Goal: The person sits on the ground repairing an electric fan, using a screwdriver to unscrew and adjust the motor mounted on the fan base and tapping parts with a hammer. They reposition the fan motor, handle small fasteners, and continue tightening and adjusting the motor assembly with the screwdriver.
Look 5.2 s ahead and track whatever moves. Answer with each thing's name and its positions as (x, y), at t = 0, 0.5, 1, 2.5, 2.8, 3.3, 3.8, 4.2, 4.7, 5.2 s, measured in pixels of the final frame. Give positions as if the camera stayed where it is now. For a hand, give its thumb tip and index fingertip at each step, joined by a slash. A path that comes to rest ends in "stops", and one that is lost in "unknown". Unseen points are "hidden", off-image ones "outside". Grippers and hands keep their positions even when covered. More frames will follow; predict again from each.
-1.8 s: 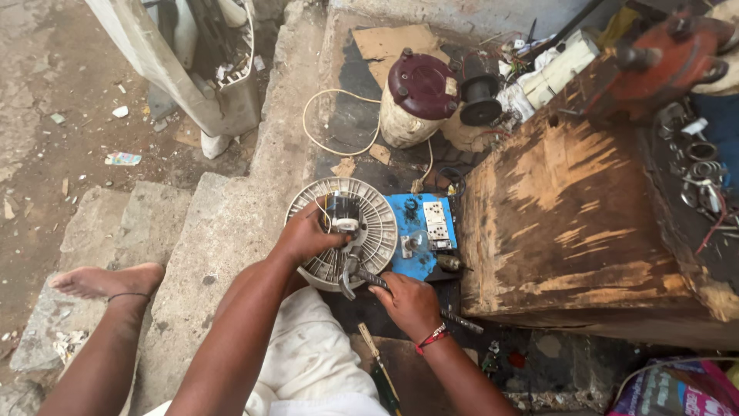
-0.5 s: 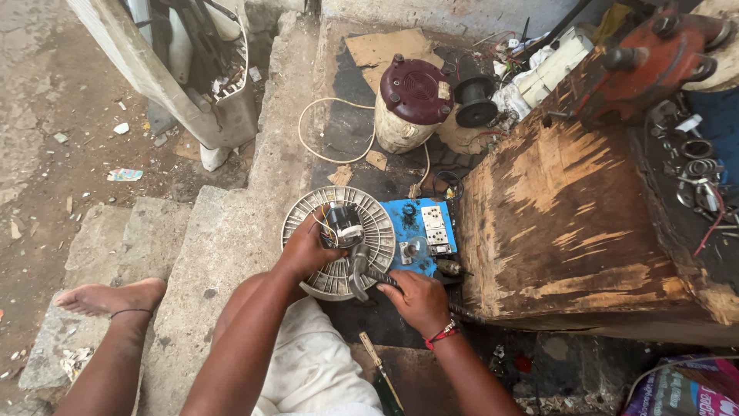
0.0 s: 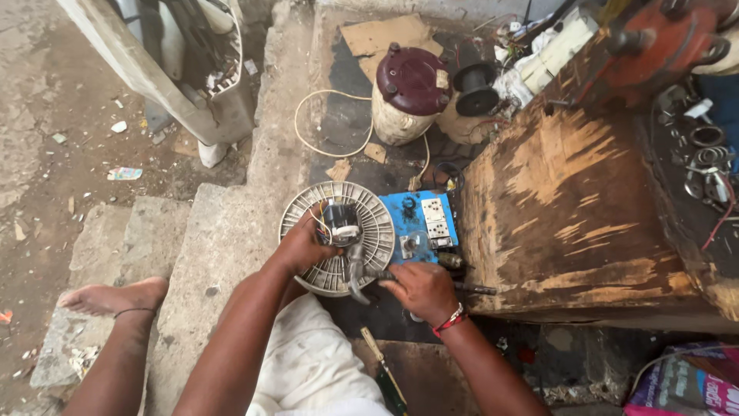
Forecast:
fan motor with round white grille: (339, 228) (339, 227) (340, 223) (345, 220) (344, 221) (347, 215) (346, 218) (346, 220) stops
metal claw hammer: (395, 277) (396, 276) (399, 270) (410, 339) (416, 349) (420, 350) (418, 346) (416, 353) (437, 368) (447, 376)
left hand: (342, 253)/(325, 198) (342, 252)/(324, 196) (341, 249)/(328, 189) (327, 254)/(308, 195) (346, 248)/(302, 205) (366, 220)/(314, 199) (356, 243)/(330, 186) (359, 241)/(315, 188) (338, 246)/(326, 180) (349, 234)/(307, 191)
right hand: (382, 284)/(392, 271) (380, 281)/(391, 272) (380, 277)/(388, 264) (397, 335)/(404, 330) (404, 345)/(411, 347) (409, 341)/(409, 341) (401, 338)/(402, 344) (399, 346)/(399, 354) (420, 367)/(427, 367) (436, 380)/(440, 366)

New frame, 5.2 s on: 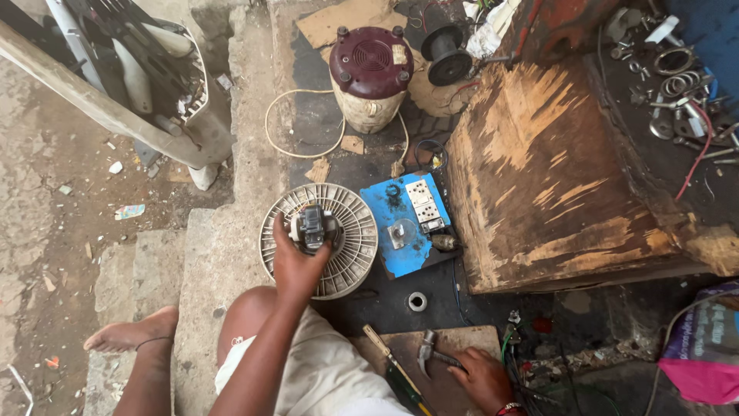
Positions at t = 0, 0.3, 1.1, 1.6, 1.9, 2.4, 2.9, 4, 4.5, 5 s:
green and yellow screwdriver: (408, 391) (408, 391) (408, 391) (408, 391) (408, 391) (394, 376) (410, 369) (368, 196) (352, 195) (338, 199)
thin beige tester screwdriver: (387, 352) (387, 352) (374, 334) (417, 299) (403, 335) (403, 343) stops
left hand: (326, 245)/(274, 212) (314, 251)/(286, 198) (319, 245)/(303, 208) (323, 244)/(296, 210) (324, 247)/(300, 215) (323, 247)/(303, 214) (325, 242)/(296, 209) (325, 239)/(306, 207) stops
right hand: (449, 369)/(451, 353) (453, 371)/(453, 354) (368, 339)/(370, 319) (400, 276)/(400, 260) (377, 320)/(376, 298) (393, 383)/(402, 374) (399, 363)/(407, 355) (429, 156)/(396, 166) (410, 154)/(384, 166) (390, 157)/(368, 171)

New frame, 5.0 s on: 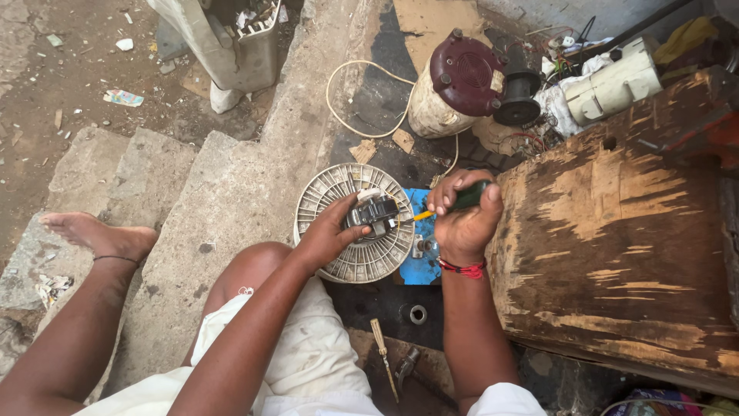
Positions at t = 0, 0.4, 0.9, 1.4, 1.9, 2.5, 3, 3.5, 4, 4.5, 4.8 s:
green and yellow screwdriver: (440, 208) (436, 208) (435, 206) (433, 198) (434, 209) (431, 207) (433, 207) (435, 207) (436, 207) (436, 185) (436, 193)
left hand: (371, 229)/(358, 188) (371, 232)/(360, 189) (380, 258)/(361, 192) (376, 244)/(357, 191) (374, 242)/(356, 188) stops
right hand: (500, 189)/(464, 190) (480, 184)/(462, 189) (485, 186)/(473, 188) (490, 185)/(473, 193) (508, 202)/(481, 215) (424, 204)/(460, 207) unknown

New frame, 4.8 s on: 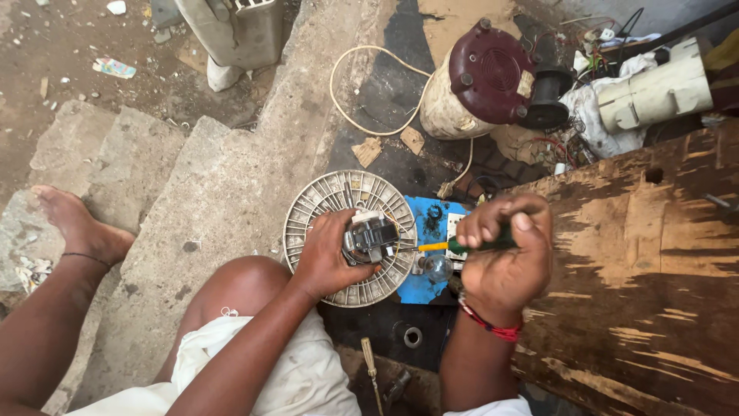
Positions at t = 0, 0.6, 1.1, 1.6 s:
right hand: (523, 222)/(512, 216) (541, 229)/(525, 227) stops

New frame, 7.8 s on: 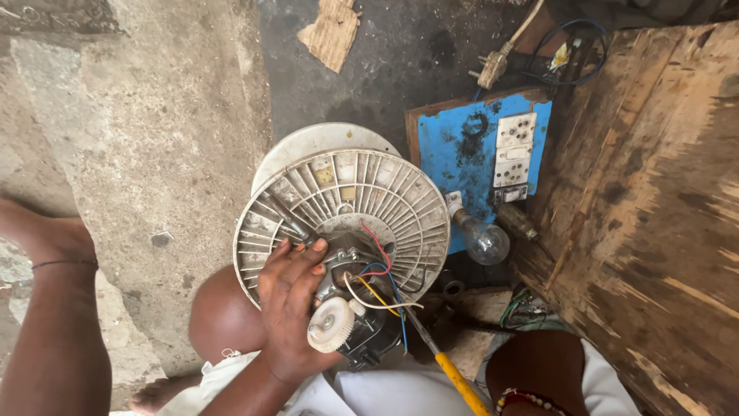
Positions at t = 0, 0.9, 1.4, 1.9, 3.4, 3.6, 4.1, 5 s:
fan motor with round white grille: (349, 283) (352, 281) (352, 283) (352, 274) (354, 255) (354, 258) (353, 270) (353, 274)
green and yellow screwdriver: hidden hidden hidden (481, 404) outside outside outside outside
left hand: (365, 313)/(319, 265) (356, 300)/(322, 263) (362, 303)/(323, 263) (360, 313)/(326, 252) (376, 286)/(311, 217) (377, 289)/(313, 219) (377, 297)/(320, 236) (381, 300)/(325, 244)

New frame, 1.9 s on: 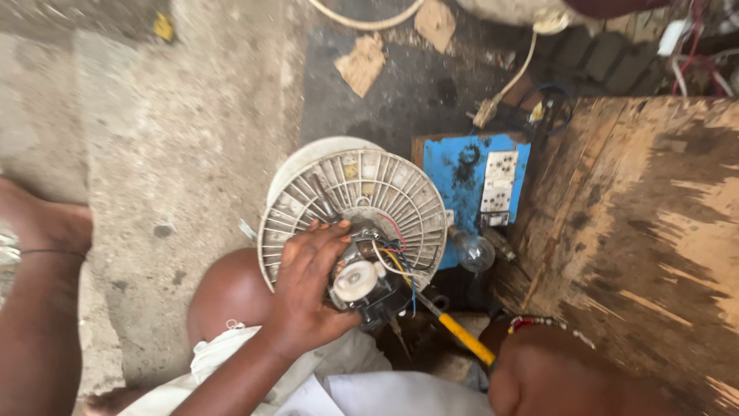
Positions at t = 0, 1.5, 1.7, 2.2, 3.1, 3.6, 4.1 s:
fan motor with round white grille: (361, 263) (363, 248) (364, 250) (363, 259) stops
green and yellow screwdriver: (478, 350) (500, 385) (497, 383) (490, 387) (499, 400) outside (492, 402)
left hand: (362, 304)/(344, 237) (377, 281)/(333, 207) (378, 284)/(336, 209) (379, 290)/(343, 220) stops
right hand: outside (621, 384)/(608, 351) (622, 377)/(604, 358) (614, 384)/(600, 367) outside/(627, 381) outside (625, 407)/(607, 388)

